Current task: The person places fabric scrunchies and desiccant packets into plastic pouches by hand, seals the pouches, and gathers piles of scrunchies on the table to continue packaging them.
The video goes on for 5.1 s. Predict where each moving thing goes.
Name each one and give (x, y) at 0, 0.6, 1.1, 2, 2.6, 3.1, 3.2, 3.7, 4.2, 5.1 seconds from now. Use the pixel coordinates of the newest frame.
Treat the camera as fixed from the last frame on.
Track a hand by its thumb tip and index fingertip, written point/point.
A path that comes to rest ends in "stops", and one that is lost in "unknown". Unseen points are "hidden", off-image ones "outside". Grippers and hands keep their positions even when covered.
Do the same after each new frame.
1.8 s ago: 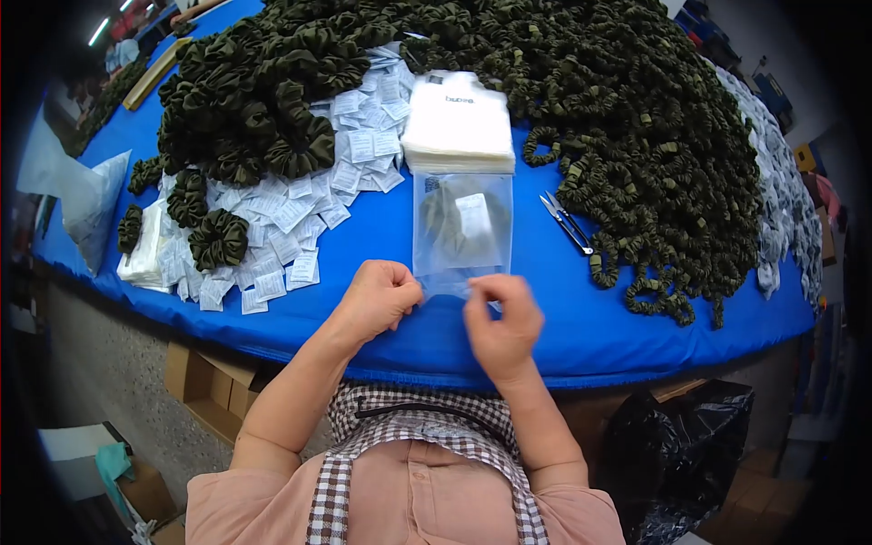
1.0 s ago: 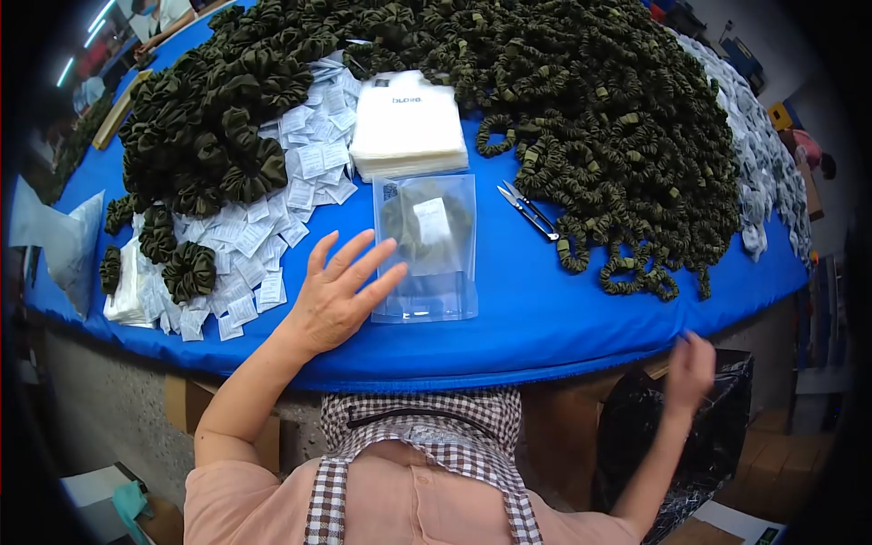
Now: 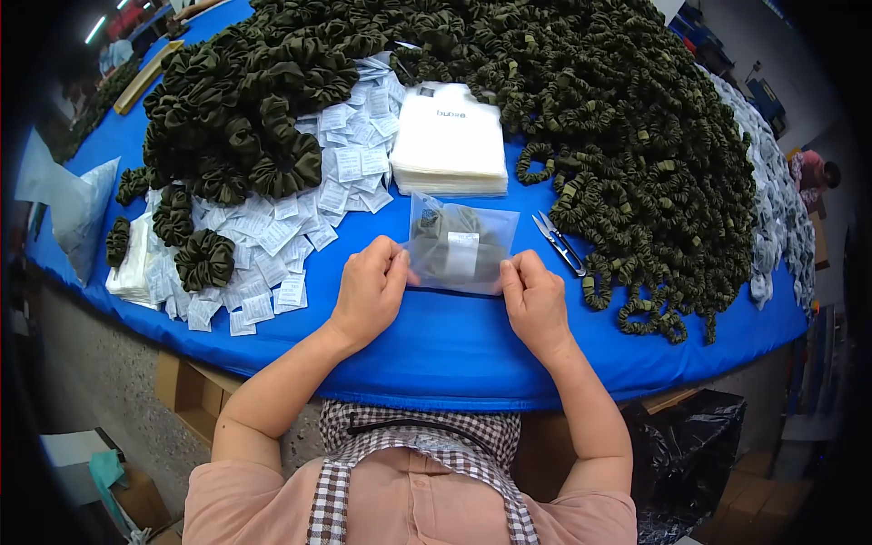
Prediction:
clear pouch with scrunchie and desiccant: (461, 247) (454, 242) (421, 268) hidden hidden hidden hidden hidden hidden hidden
large olive scrunchie: hidden hidden hidden hidden (269, 95) (444, 307) (443, 309) (452, 312) (444, 318) (463, 296)
thin olive scrunchie: (534, 162) (534, 162) (534, 162) (534, 162) (534, 162) (528, 178) (529, 182) (460, 301) (449, 307) (464, 289)
left hand: (406, 269)/(404, 274) (434, 318)/(437, 303) (476, 435)/(489, 425) (357, 252)/(366, 239) (266, 118)/(284, 93) (420, 346)/(442, 325) (403, 345)/(425, 317) (409, 327)/(436, 308) (425, 340)/(433, 318) (342, 268)/(351, 268)
right hand: (501, 277)/(509, 282) (480, 241)/(498, 183) (461, 272)/(471, 269) (741, 178)/(738, 173) (565, 159)/(565, 153) (549, 177)/(548, 162) (553, 174)/(553, 160) (482, 304)/(486, 292) (465, 305)/(475, 290) (475, 282)/(491, 266)

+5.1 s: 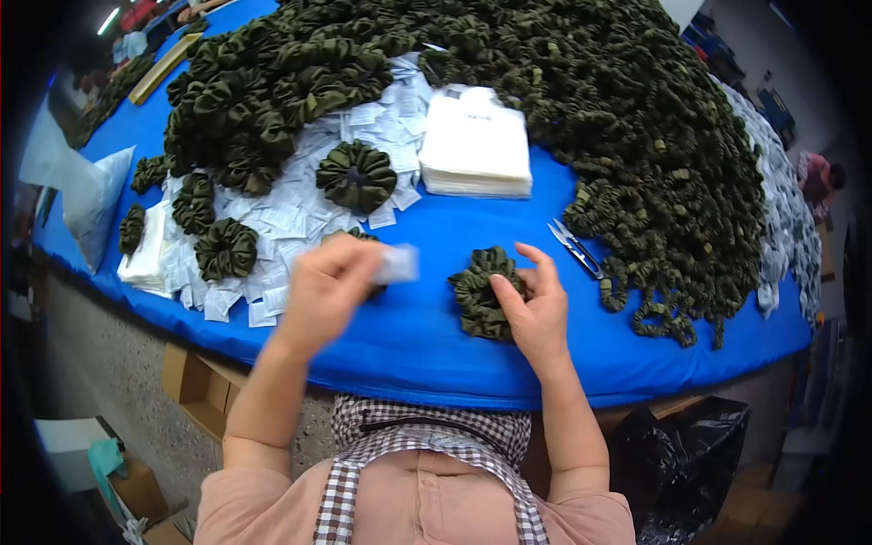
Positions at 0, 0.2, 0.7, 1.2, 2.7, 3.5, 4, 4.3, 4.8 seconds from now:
large olive scrunchie: (489, 293) (494, 298) (529, 287) (549, 280) (487, 265) (500, 246) (494, 251) stops
white desiccant packet: (395, 264) (495, 291) (532, 283) (554, 277) (491, 260) (512, 237) (504, 242) stops
clear plastic pouch: hidden hidden (487, 138) (491, 145) (500, 272) (497, 262) (493, 265) stops
left hand: (376, 260)/(384, 260) (480, 289)/(481, 289) (472, 167)/(470, 161) (473, 155)/(469, 149) (480, 297)/(502, 254) (451, 311)/(446, 324) (452, 314)/(448, 335) (451, 313)/(448, 334) (437, 307)/(433, 324)
right hand: (501, 279)/(516, 265) (499, 285)/(512, 260) (534, 280)/(537, 259) (566, 267)/(565, 247) (531, 332)/(534, 329) (494, 320)/(491, 307) (464, 332)/(466, 330) (462, 330)/(465, 334) (674, 361)/(689, 348)

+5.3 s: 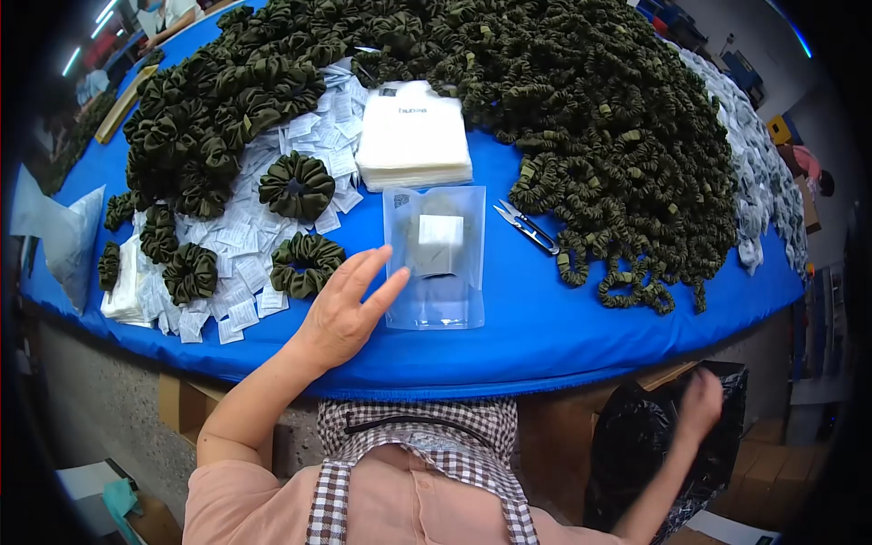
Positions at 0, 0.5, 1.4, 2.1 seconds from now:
large olive scrunchie: (436, 238) (428, 246) (430, 235) (514, 220)
clear plastic pouch: (435, 256) (427, 257) (431, 235) (510, 219)
left hand: (384, 294)/(391, 273) (389, 309)/(389, 304) (384, 244)/(372, 260) (372, 282)/(370, 258)
right hand: (693, 388)/(698, 378) (477, 303)/(474, 301) (484, 242)/(487, 235) (540, 238)/(537, 206)

